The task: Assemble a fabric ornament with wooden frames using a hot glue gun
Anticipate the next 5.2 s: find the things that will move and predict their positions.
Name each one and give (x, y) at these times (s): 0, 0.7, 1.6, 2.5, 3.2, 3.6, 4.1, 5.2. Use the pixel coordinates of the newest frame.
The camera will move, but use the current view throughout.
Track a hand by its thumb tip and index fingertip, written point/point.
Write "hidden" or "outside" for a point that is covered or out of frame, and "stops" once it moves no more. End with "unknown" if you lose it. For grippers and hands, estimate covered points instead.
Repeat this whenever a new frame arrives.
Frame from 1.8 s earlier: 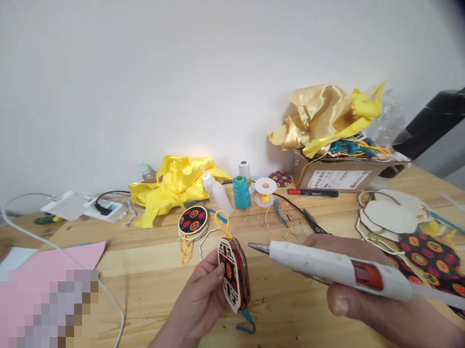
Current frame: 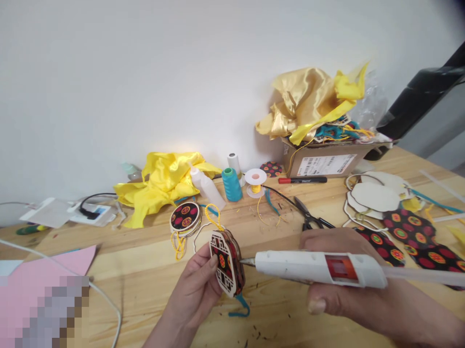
wood-framed fabric ornament with lattice side: (227, 262) (228, 260) (228, 261) (232, 255) (230, 254) (234, 253) stops
white hot glue gun: (320, 268) (321, 276) (322, 274) (339, 196) (331, 196) stops
left hand: (221, 259)/(225, 240) (223, 257)/(225, 241) (223, 259)/(226, 242) (226, 250)/(229, 237) (222, 252)/(226, 234) (226, 252)/(228, 235) (228, 255)/(230, 240) (228, 256)/(224, 235)
right hand: (303, 305)/(330, 293) (290, 310)/(310, 295) (291, 302)/(327, 297) (329, 191)/(348, 204) (244, 257)/(244, 241) (251, 250)/(248, 249) (254, 247)/(257, 254) (252, 245)/(259, 253)

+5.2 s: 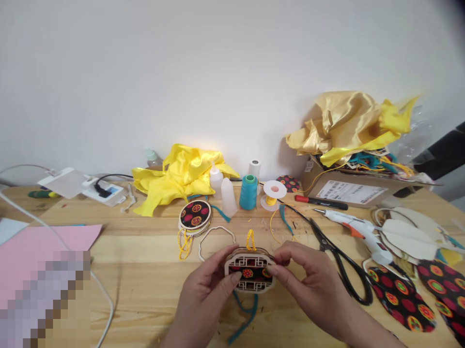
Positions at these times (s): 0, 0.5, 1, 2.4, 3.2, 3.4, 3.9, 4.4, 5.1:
wood-framed fabric ornament with lattice side: (250, 271) (250, 276) (253, 282) (247, 278) (248, 273) (252, 276) (256, 257) (251, 265) (253, 273)
left hand: (241, 270)/(239, 244) (239, 268)/(239, 254) (240, 274)/(243, 263) (238, 265)/(243, 254) (238, 268)/(243, 260) (235, 266)/(235, 252) (232, 256)/(246, 255) (243, 261)/(251, 260) (245, 270)/(252, 276)
right hand: (271, 264)/(277, 274) (270, 268)/(273, 277) (270, 272)/(274, 281) (265, 271)/(264, 277) (269, 285)/(272, 293) (269, 287)/(272, 298) (270, 284)/(266, 288) (255, 308)/(251, 297) (256, 301)/(256, 290)

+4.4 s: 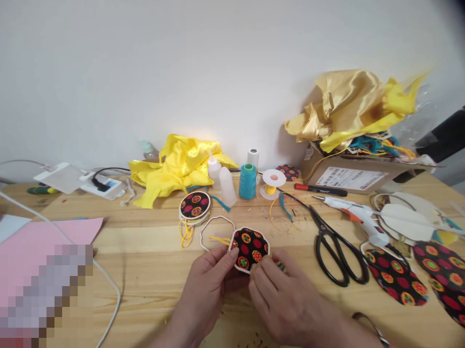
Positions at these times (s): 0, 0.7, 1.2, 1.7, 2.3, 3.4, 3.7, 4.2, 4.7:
wood-framed fabric ornament with lattice side: (250, 250) (252, 258) (277, 287) (273, 284) (270, 262) (269, 256) (263, 249) (263, 246) (258, 244)
left hand: (242, 247)/(250, 246) (245, 255)/(251, 261) (265, 280)/(268, 300) (261, 271)/(262, 287) (262, 258)/(267, 243) (265, 261)/(265, 240) (258, 254)/(259, 234) (251, 251)/(253, 232) (246, 246)/(247, 229)
right hand: (255, 289)/(251, 280) (256, 283)/(255, 274) (279, 269)/(270, 262) (270, 260)/(275, 265) (272, 236)/(273, 243) (272, 234)/(276, 242) (275, 246)/(266, 234) (277, 241)/(280, 245) (273, 242)/(277, 247)

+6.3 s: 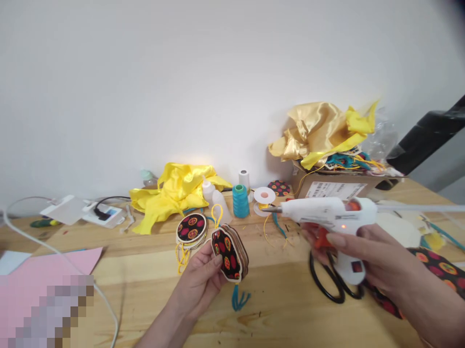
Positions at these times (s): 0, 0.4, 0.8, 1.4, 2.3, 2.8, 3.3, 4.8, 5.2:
wood-framed fabric ornament with lattice side: (230, 253) (230, 251) (235, 255) (237, 256) (231, 247) (227, 244) (247, 260) (257, 270) (257, 270)
white hot glue gun: (331, 217) (319, 256) (311, 262) (309, 259) (311, 269) (307, 276) (315, 232) (294, 241) (289, 238)
left hand: (225, 256)/(227, 235) (225, 254)/(227, 235) (227, 256)/(228, 235) (229, 257)/(230, 236) (225, 251)/(227, 231) (222, 248)/(222, 229) (239, 262)/(241, 243) (246, 271)/(249, 248) (248, 270)/(253, 253)
right hand: (325, 241)/(309, 233) (309, 281)/(301, 272) (298, 285)/(311, 282) (295, 281)/(313, 281) (288, 277)/(307, 277) (287, 284)/(309, 282) (282, 258)/(283, 240) (274, 257)/(281, 256) (270, 253)/(280, 256)

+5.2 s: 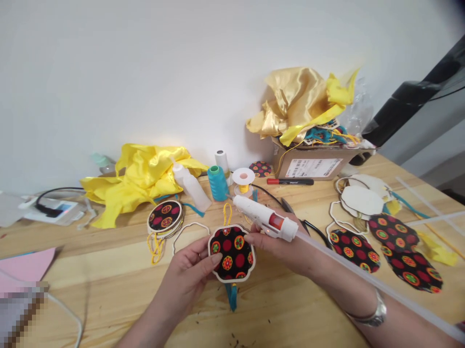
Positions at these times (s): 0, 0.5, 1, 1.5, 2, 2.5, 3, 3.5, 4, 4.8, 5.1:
wood-framed fabric ornament with lattice side: (232, 253) (238, 268) (238, 269) (238, 255) (237, 252) (236, 252) (236, 252) (233, 249) (205, 225) stops
white hot glue gun: (265, 217) (261, 221) (262, 220) (265, 213) (264, 212) (264, 213) (265, 213) (266, 212) (273, 222) (266, 232) (265, 235)
left hand: (223, 254)/(229, 236) (230, 264)/(236, 241) (226, 261)/(225, 229) (220, 253)/(224, 244) (233, 274)/(225, 239) (234, 273)/(227, 238) (234, 273)/(226, 238) (231, 270)/(222, 236) (201, 240)/(196, 218) stops
right hand: (246, 235)/(257, 236) (247, 241)/(255, 241) (250, 241)/(260, 246) (252, 232)/(258, 236) (250, 230)/(258, 236) (250, 231)/(258, 236) (250, 230)/(256, 235) (247, 225)/(250, 227) (257, 234)/(269, 242) (250, 246)/(270, 251) (250, 250)/(272, 255)

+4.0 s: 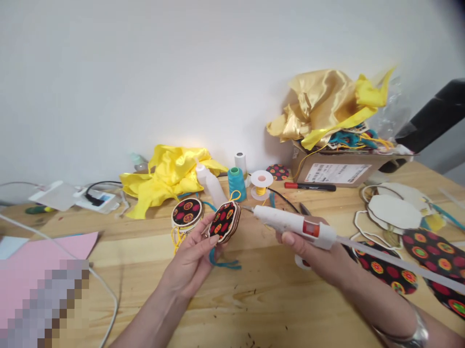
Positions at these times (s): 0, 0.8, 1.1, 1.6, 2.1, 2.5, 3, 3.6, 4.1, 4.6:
wood-framed fabric ornament with lattice side: (225, 222) (223, 221) (223, 221) (225, 223) (232, 231) (257, 265) (271, 292) (269, 283) (261, 265) (257, 258)
white hot glue gun: (294, 225) (286, 234) (286, 237) (288, 230) (299, 218) (306, 209) (278, 238) (279, 237) (286, 222) (290, 221)
left hand: (221, 236)/(216, 215) (220, 234)/(215, 214) (220, 234)/(215, 213) (221, 237)/(216, 214) (228, 249)/(222, 219) (250, 290)/(247, 250) (258, 312)/(270, 283) (256, 298)/(261, 266) (247, 262)/(254, 254) (243, 254)/(249, 238)
right hand: (278, 235)/(289, 245) (270, 246)/(291, 254) (271, 250)/(292, 258) (273, 242)/(289, 252) (284, 222)/(291, 236) (279, 229)/(275, 212) (274, 270)/(278, 263) (273, 262)/(279, 256) (269, 247)/(274, 241) (267, 241)/(273, 237)

